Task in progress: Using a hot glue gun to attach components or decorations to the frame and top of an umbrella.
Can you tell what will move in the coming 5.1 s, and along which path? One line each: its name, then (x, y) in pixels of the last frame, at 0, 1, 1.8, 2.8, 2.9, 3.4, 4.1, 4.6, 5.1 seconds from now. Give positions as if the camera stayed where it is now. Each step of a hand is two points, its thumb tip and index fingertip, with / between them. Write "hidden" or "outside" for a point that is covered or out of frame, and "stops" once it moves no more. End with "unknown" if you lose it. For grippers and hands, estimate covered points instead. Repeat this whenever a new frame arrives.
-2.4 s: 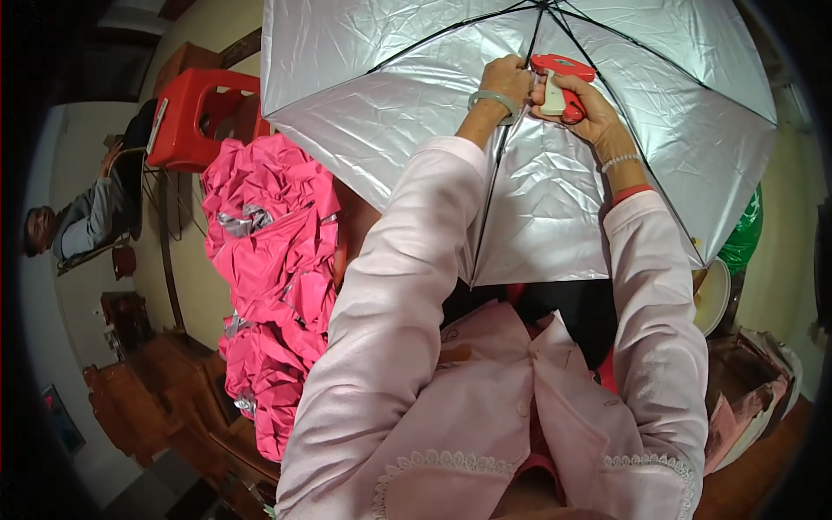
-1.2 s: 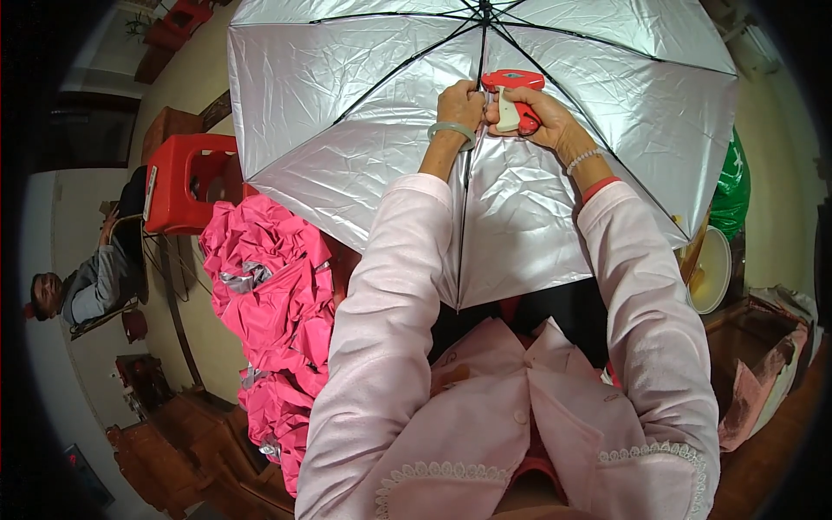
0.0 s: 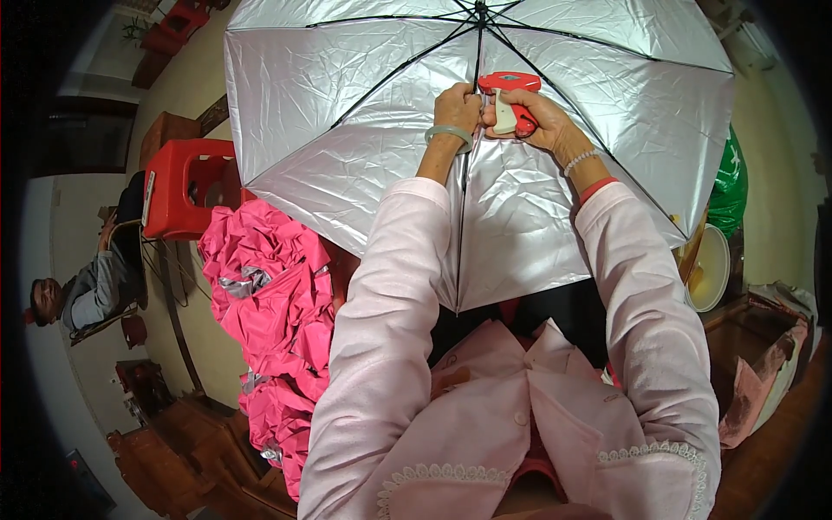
red and white tagging gun: (510, 100) (510, 100) (510, 100) (509, 100) (510, 100) (509, 99) (512, 98) (509, 99) (550, 81)
left hand: (475, 96)/(473, 89) (475, 95)/(473, 89) (475, 96)/(473, 89) (475, 96)/(473, 89) (474, 96)/(472, 89) (475, 96)/(473, 88) (474, 98)/(477, 96) (474, 97)/(472, 92) (436, 84)/(435, 81)
right hand: (505, 95)/(491, 100) (506, 94)/(491, 100) (506, 94)/(491, 100) (506, 94)/(490, 101) (506, 94)/(490, 101) (505, 94)/(489, 99) (499, 97)/(494, 101) (498, 98)/(491, 101) (538, 84)/(529, 82)

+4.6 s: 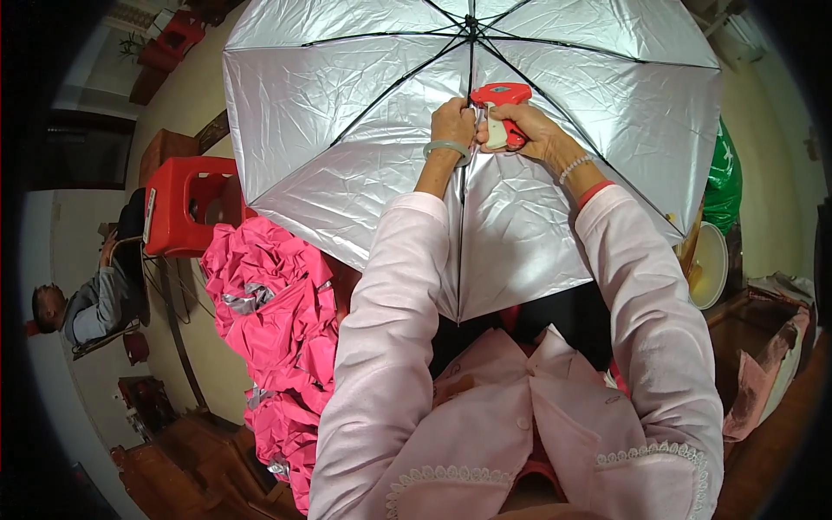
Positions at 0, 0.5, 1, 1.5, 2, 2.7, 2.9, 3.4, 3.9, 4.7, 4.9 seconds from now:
red and white tagging gun: (502, 110) (541, 90) (523, 99) (498, 109) stops
left hand: (468, 109)/(466, 104) (430, 99)/(429, 96) (482, 115)/(470, 112) (463, 108)/(456, 102) (465, 107)/(459, 101) (464, 108)/(458, 102) (463, 108)/(458, 101) (466, 110)/(465, 105) stops
right hand: (492, 110)/(485, 113) (529, 94)/(521, 93) (509, 104)/(505, 103) (484, 109)/(480, 107) (484, 111)/(479, 112) (498, 110)/(486, 112) stops

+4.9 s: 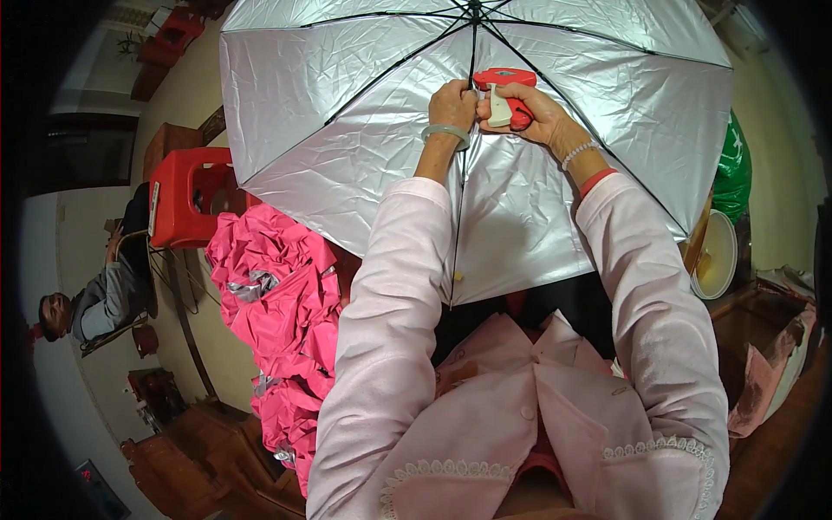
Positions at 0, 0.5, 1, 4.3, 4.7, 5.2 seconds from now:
red and white tagging gun: (504, 94) (505, 95) hidden (508, 92) (504, 94) (534, 85)

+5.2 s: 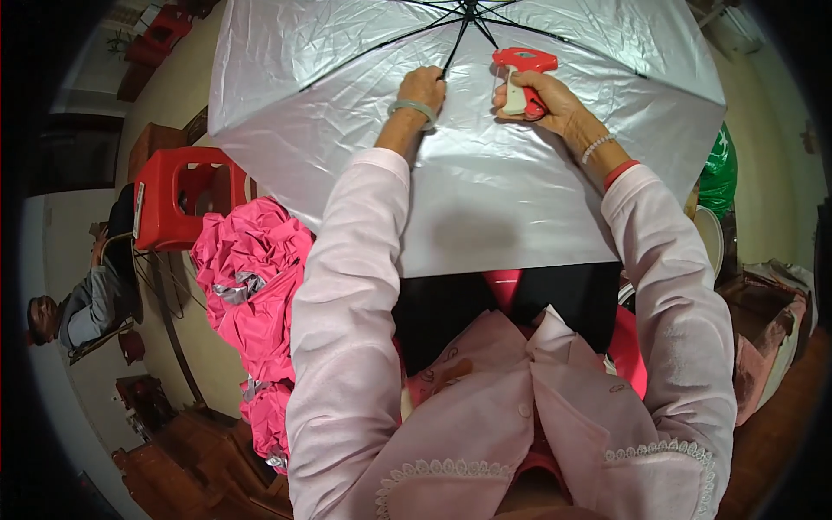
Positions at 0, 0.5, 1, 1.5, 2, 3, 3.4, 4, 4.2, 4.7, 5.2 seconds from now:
red and white tagging gun: (524, 77) (506, 79) (496, 84) (492, 89) (500, 91) (499, 91) (500, 91) (500, 90) (496, 90) stops
left hand: (439, 80)/(439, 77) (465, 91)/(457, 89) (463, 90)/(455, 84) (458, 89)/(455, 85) stops
right hand: (514, 76)/(503, 78) (495, 85)/(489, 84) (483, 86)/(480, 86) (476, 92)/(474, 93) (490, 85)/(479, 88) stops

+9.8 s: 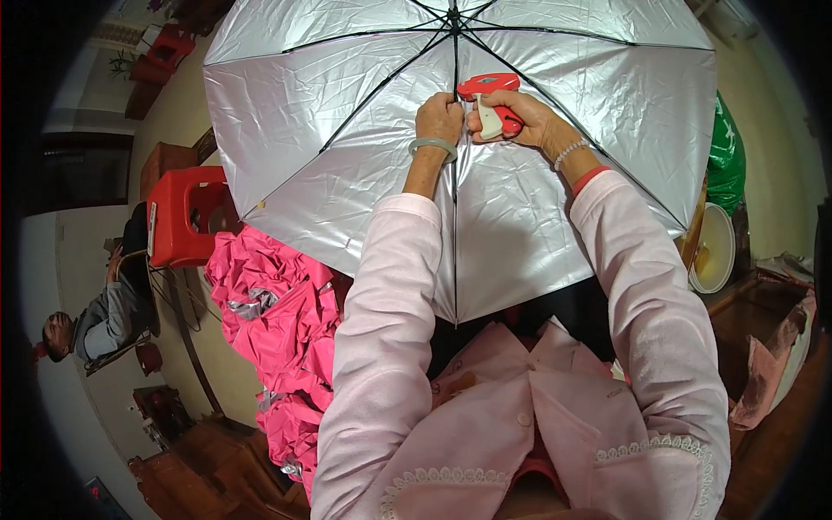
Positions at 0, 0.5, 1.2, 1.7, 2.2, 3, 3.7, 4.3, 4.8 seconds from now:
open silver-lined umbrella: (457, 80) (457, 81) (456, 82) (457, 81) (458, 81) (459, 62) stops

